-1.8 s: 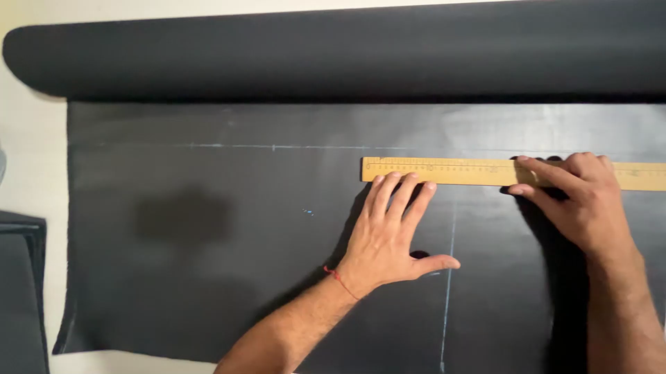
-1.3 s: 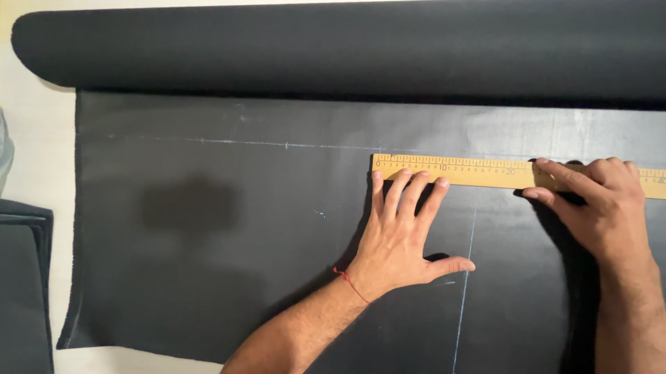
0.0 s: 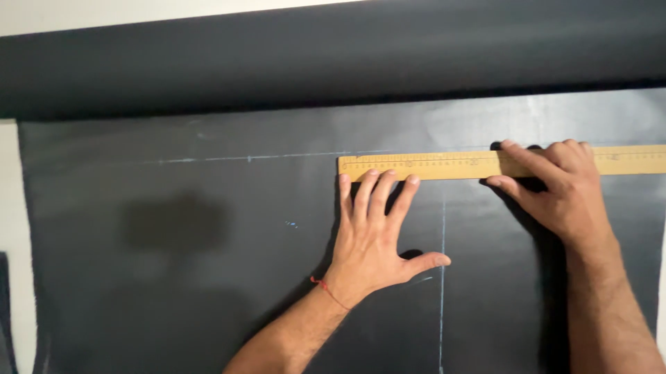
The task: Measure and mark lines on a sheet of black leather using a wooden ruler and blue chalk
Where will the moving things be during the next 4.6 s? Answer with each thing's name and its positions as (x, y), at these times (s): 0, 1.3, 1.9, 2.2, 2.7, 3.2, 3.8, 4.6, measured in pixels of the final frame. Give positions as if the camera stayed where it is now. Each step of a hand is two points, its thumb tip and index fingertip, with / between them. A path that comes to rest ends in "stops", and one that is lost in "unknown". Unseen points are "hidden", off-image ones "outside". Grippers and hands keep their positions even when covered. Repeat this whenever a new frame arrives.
long wooden ruler: (489, 164) (636, 288) (636, 289) (533, 288) (523, 301) (499, 291) (494, 289) (547, 263)
blue tailor's chalk: hidden hidden hidden (598, 276) (388, 224) (355, 234) (358, 234) (633, 208)
left hand: (452, 261)/(413, 178) (455, 367)/(423, 275) (458, 365)/(432, 279) (459, 371)/(426, 282) (447, 371)/(417, 286) (444, 358)/(414, 281) (445, 356)/(413, 276) (418, 296)/(384, 249)
right hand: (490, 182)/(506, 146) (497, 266)/(512, 243) (503, 271)/(519, 249) (598, 288)/(565, 231) (387, 227)/(388, 212) (352, 235)/(352, 236) (347, 237)/(353, 236) (644, 212)/(648, 209)

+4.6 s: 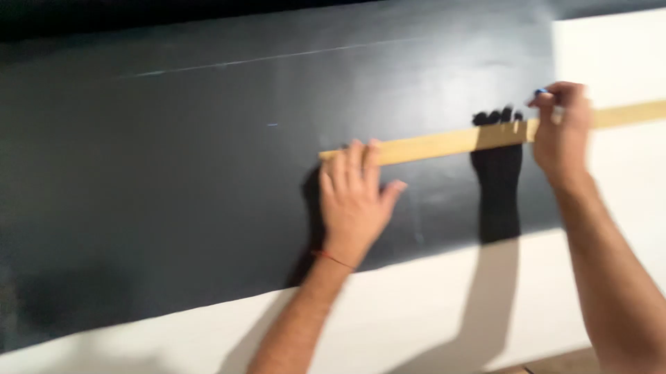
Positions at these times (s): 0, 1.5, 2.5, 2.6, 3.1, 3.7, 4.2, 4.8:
long wooden ruler: (494, 135) (519, 220) (490, 294) (413, 235) (410, 241) (401, 247) (400, 249) (411, 266)
blue tailor's chalk: (540, 93) (572, 180) (510, 269) (507, 310) outside outside outside outside
left hand: (404, 183)/(372, 144) (458, 294)/(429, 250) (384, 263)/(399, 263) (370, 171)/(374, 185) (390, 116)/(379, 114) (415, 145)/(412, 97) (417, 153)/(413, 98) (414, 184)/(412, 97)
right hand: (547, 94)/(549, 92) (575, 180)/(581, 176) (512, 275)/(522, 269) (510, 315)/(509, 310) outside outside outside outside

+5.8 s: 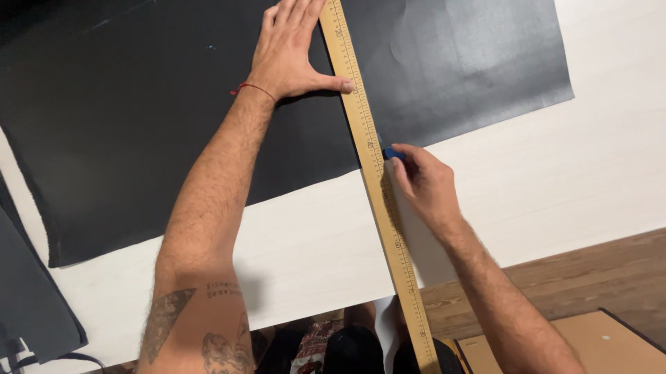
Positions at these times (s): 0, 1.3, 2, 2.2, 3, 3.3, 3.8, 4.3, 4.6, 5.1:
long wooden ruler: (381, 192) (370, 149) (361, 156) (364, 181) (404, 230) (404, 218) (401, 214) (368, 213) (360, 228) (554, 293)
blue tailor's chalk: (393, 155) outside (427, 113) (474, 292) (471, 194) (393, 126) (394, 131) (509, 307) (465, 337) outside
left hand: (355, 91)/outside (348, 91)/outside (344, 103)/outside (333, 119)/(292, 29) (393, 166)/(358, 88) (395, 182)/(360, 85) (391, 176)/(358, 85) (367, 204)/(321, 120) (346, 221)/(295, 160) (290, 241)/(234, 242)
right hand: (395, 162)/(395, 147) outside (431, 129)/(436, 114) (468, 298)/(467, 299) (470, 203)/(469, 186) (394, 134)/(394, 121) (394, 136)/(394, 126) (506, 309)/(505, 309) (465, 339)/(466, 338) outside

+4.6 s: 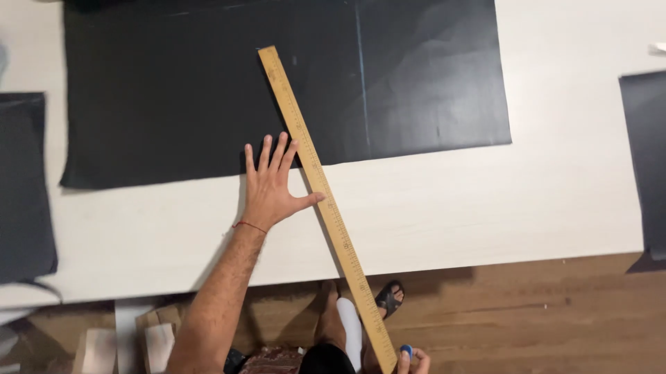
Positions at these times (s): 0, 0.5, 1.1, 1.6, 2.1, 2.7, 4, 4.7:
long wooden ruler: (333, 220) (479, 289) (564, 137) (459, 135) (442, 138) (535, 125) (517, 147) (499, 144)
blue tailor's chalk: (407, 351) (623, 303) (499, 128) (500, 118) (485, 125) (493, 131) (400, 173) (408, 165)
left hand: (324, 198)/(295, 139) (275, 203)/(227, 196) (334, 165)/(307, 145) (335, 162)/(328, 160) (325, 166)/(320, 156) (332, 168)/(330, 159) (347, 184)/(353, 172) (377, 212)/(355, 167)
right hand: (407, 352)/(408, 353) (618, 315)/(630, 302) (487, 146)/(493, 149) (499, 119)/(502, 114) (487, 125)/(487, 118) (486, 141)/(470, 140) (402, 175)/(400, 156) (409, 166)/(408, 161)

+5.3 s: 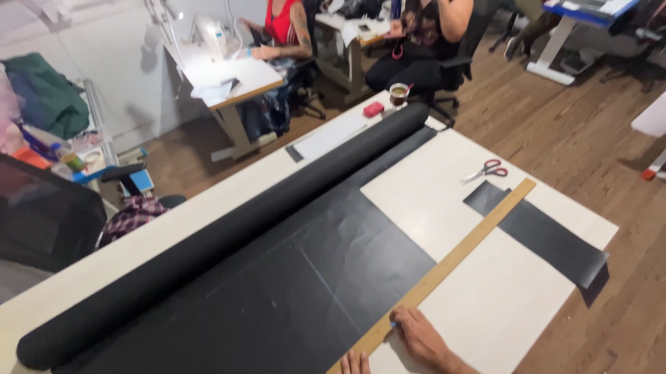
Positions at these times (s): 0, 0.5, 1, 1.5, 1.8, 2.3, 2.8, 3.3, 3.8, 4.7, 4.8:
long wooden ruler: (442, 269) (437, 275) (438, 275) (436, 273) (436, 273) (406, 288) (398, 291) (380, 315) (391, 299) (376, 316) (378, 316)
blue tailor's chalk: (395, 323) (393, 331) (391, 327) (391, 318) (399, 318) (401, 315) (400, 315) (400, 312) (400, 314) (313, 356) (314, 361)
left hand: (388, 364)/(361, 341) outside/(359, 356) outside/(355, 356) outside/(360, 356) outside/(362, 353) outside/(362, 346) (398, 373)/(359, 343) stops
right hand: (395, 316)/(393, 314) (394, 329)/(389, 326) (393, 329)/(388, 325) (392, 323)/(387, 315) (400, 320)/(391, 310) (398, 315)/(397, 307) (400, 316)/(398, 310) (402, 314)/(399, 308) (400, 316)/(396, 306) (316, 355)/(313, 354) (315, 358)/(312, 358)

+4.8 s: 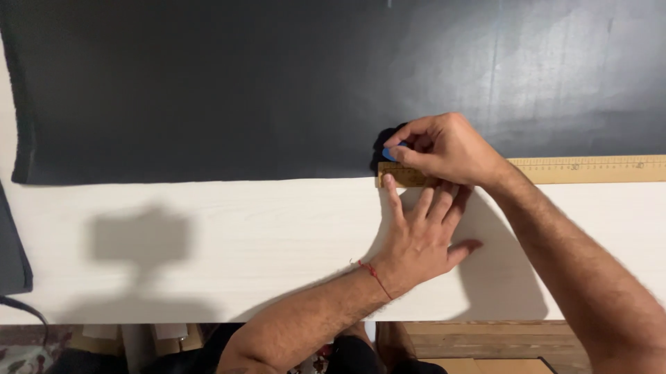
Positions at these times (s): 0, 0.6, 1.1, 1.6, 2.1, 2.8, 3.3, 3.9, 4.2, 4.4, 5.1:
long wooden ruler: (536, 170) (548, 171) (549, 171) (541, 170) (551, 169) (651, 218) (525, 318) (360, 190) (366, 151) (364, 153) (363, 157)
blue tailor's chalk: (393, 152) (399, 146) (394, 151) (392, 143) (398, 143) outside (554, 288) (360, 289) (354, 312) (347, 321) (348, 330)
left hand: (478, 243)/(466, 186) (479, 244)/(470, 187) (477, 243)/(471, 184) (474, 243)/(468, 184) (476, 245)/(469, 187) (477, 243)/(454, 211) (287, 229)/(273, 183) (362, 72)/(360, 3) (371, 77)/outside (372, 80)/outside (365, 94)/outside
right hand: (398, 150)/(392, 147) (402, 150)/(395, 144) (397, 151)/(394, 149) (391, 147)/(390, 148) (405, 132)/(401, 127) outside (549, 308)/(562, 279) (358, 295)/(376, 271) (356, 318)/(373, 292) (348, 323)/(352, 302) (349, 332)/(343, 326)

